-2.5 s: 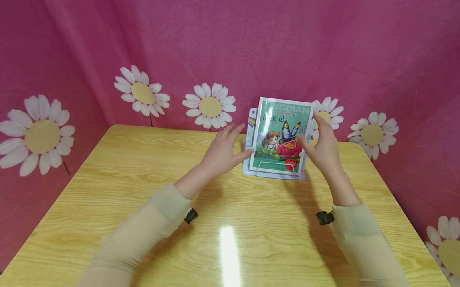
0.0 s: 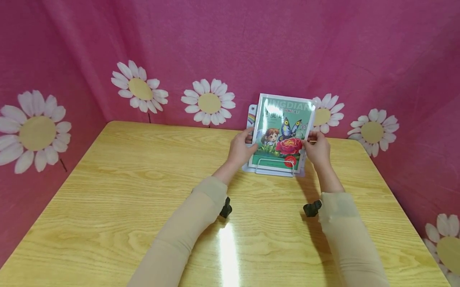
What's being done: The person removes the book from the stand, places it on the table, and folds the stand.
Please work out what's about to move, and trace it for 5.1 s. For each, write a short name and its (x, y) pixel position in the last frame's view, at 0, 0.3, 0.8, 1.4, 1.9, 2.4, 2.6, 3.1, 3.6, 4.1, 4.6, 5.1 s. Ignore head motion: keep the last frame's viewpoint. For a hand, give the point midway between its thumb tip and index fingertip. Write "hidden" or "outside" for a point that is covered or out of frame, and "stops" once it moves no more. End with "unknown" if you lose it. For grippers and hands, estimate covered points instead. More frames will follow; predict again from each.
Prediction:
green illustrated book: (281, 132) (282, 130) (286, 125) (290, 115) (295, 104) (288, 95) (283, 93) (270, 93) (255, 99) (233, 123) (214, 136) (198, 150)
left hand: (258, 136) (259, 134) (262, 131) (265, 124) (266, 116) (255, 107) (249, 104) (234, 101) (217, 106) (200, 125) (184, 139) (172, 152)
right hand: (306, 138) (306, 135) (308, 130) (313, 121) (318, 111) (312, 105) (308, 103) (297, 104) (286, 110) (268, 126) (249, 136) (232, 144)

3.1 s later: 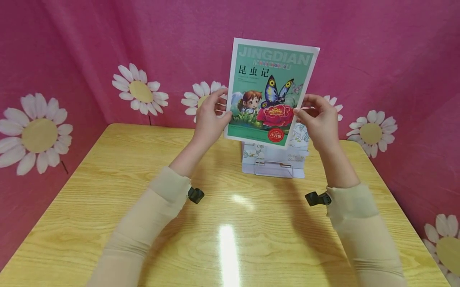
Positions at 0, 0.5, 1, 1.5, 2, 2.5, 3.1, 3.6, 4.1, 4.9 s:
green illustrated book: (269, 94) (254, 100) (233, 124) (214, 137) (198, 151) (190, 159) (183, 163) (176, 163) (174, 162) (172, 162)
left hand: (233, 102) (217, 107) (200, 126) (184, 140) (172, 153) (165, 161) (162, 162) (158, 162) stops
right hand: (296, 105) (285, 111) (267, 127) (249, 137) (232, 145) (223, 151) (215, 157) (207, 159) stops

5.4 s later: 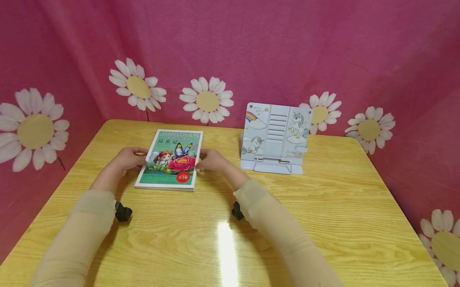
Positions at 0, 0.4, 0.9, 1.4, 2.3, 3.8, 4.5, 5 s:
left hand: (155, 157) (154, 149) (167, 141) (184, 138) (225, 140) (249, 145) stops
right hand: (200, 158) (208, 150) (223, 139) (253, 127) (308, 124) (304, 134) stops

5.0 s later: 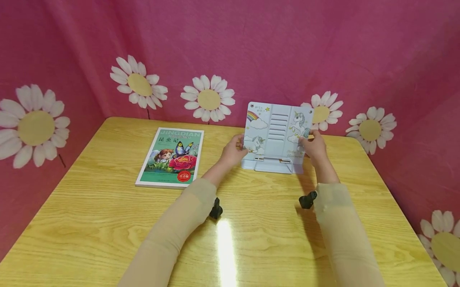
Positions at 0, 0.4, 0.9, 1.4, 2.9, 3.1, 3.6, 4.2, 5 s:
pale blue unicorn book stand: (276, 136) (275, 137) (274, 138) (272, 140) (267, 145) (266, 145) (265, 146) stops
left hand: (248, 142) (248, 143) (246, 146) (245, 149) (241, 157) (241, 160) (240, 164) (240, 169) (236, 138)
right hand: (303, 136) (302, 136) (300, 136) (299, 136) (292, 136) (291, 137) (289, 137) (286, 138) (282, 135)

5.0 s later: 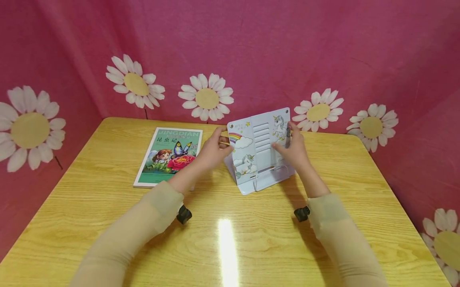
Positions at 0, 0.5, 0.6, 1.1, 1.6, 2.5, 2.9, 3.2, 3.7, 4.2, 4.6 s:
pale blue unicorn book stand: (262, 149) (262, 149) (262, 149) (262, 149) (258, 150) (253, 152) (252, 153) stops
left hand: (235, 138) (237, 129) (237, 129) (237, 130) (234, 134) (229, 140) (227, 142) (227, 143) (226, 145) stops
right hand: (282, 134) (276, 134) (276, 135) (275, 135) (271, 135) (266, 136) stops

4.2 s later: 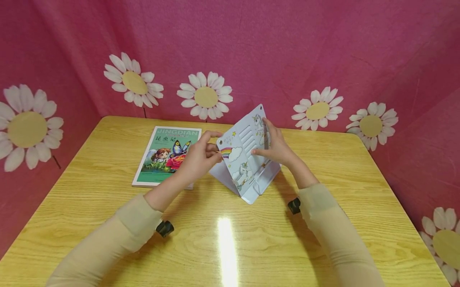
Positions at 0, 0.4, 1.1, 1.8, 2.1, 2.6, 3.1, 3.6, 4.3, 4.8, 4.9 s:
pale blue unicorn book stand: (249, 152) (247, 152) (245, 152) (245, 152) (245, 152) (245, 152) (243, 151) (242, 151) (240, 151) stops
right hand: (259, 135) (257, 135) (255, 134) (250, 147) (247, 150) (246, 150) stops

